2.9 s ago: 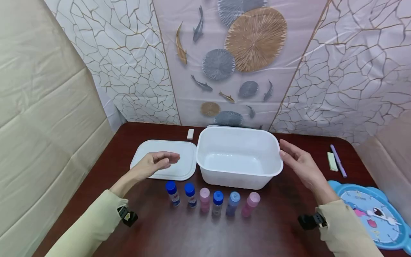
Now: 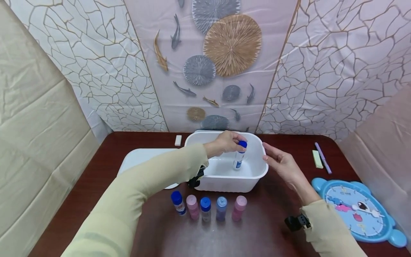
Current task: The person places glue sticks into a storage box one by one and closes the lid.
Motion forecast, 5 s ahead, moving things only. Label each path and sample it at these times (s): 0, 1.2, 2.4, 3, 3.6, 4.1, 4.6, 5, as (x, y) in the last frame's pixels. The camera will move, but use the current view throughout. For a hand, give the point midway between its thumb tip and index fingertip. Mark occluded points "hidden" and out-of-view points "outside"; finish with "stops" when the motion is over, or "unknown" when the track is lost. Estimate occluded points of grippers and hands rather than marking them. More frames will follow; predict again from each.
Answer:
white glue stick with blue cap: (179, 203) (179, 203) (179, 202) (179, 202) (190, 149) (233, 156) (242, 165) (244, 167)
left hand: (250, 146) (249, 139) (183, 194) (184, 197) (196, 133) (241, 146) (251, 160) (253, 161)

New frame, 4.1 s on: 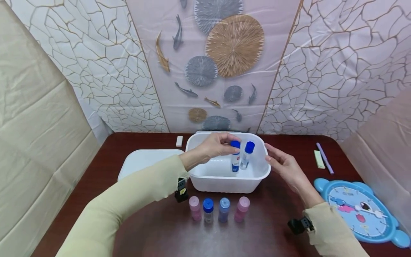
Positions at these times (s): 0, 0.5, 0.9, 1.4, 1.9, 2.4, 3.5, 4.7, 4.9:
white glue stick with blue cap: (235, 156) (244, 166) (246, 167) stops
pink glue stick: (195, 208) (195, 208) (195, 208) (195, 208) (195, 208) (195, 208) (195, 208) (224, 152) (227, 153)
left hand: (243, 146) (253, 161) (255, 162) (255, 162) (246, 156) (209, 179) (201, 203) (229, 143) (233, 145)

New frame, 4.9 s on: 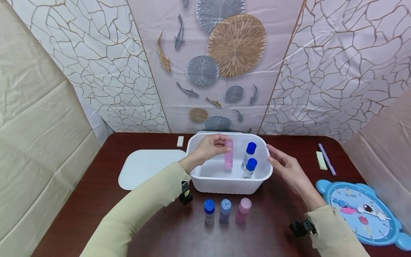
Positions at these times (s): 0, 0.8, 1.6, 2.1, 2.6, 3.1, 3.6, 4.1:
clear glue stick with blue cap: (209, 211) (209, 211) (209, 211) (209, 211) (209, 211) (206, 212) (208, 160) (229, 164)
left hand: (235, 145) (236, 148) (228, 151) (216, 196) (216, 207) (215, 202) (215, 146) (238, 155)

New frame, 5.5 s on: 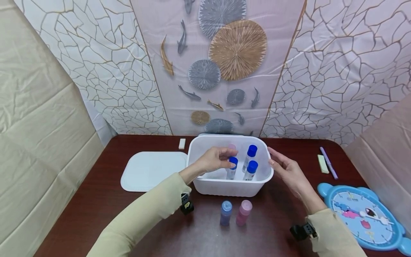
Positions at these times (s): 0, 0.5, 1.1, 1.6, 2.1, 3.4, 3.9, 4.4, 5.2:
light blue glue stick: (225, 213) (225, 213) (225, 213) (225, 213) (213, 183) (210, 156) stops
left hand: (240, 159) (235, 185) (233, 205) (234, 210) (221, 166) (219, 149) (219, 150) (216, 143) (256, 204)

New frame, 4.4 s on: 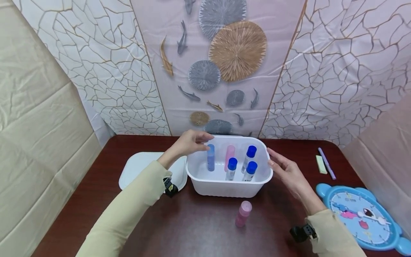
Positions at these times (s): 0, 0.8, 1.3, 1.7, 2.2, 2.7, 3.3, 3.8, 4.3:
pink glue stick: (243, 213) (243, 213) (244, 213) (244, 214) (218, 159) (210, 161) (211, 167) (210, 169) (209, 170)
left hand: (216, 144) (255, 205) (255, 211) (255, 206) (223, 143) (216, 151) (219, 163) (217, 165) (216, 167)

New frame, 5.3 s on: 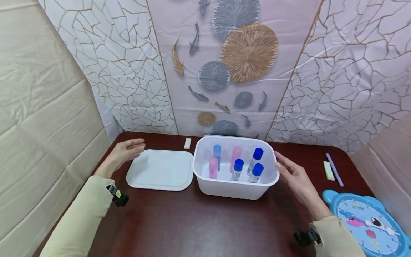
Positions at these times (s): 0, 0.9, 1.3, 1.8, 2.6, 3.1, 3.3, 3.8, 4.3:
white plastic box lid: (161, 170) (160, 169) (159, 171) (150, 162) (147, 154) (163, 140) (173, 133) (214, 131) (236, 151)
left hand: (149, 143) (137, 164) (135, 167) (126, 165) (124, 153) (129, 138) (138, 131) (171, 124) (196, 149)
right hand: (279, 157) (266, 154) (226, 166) (195, 163) (185, 151) (210, 142) (224, 138) (266, 131) (282, 148)

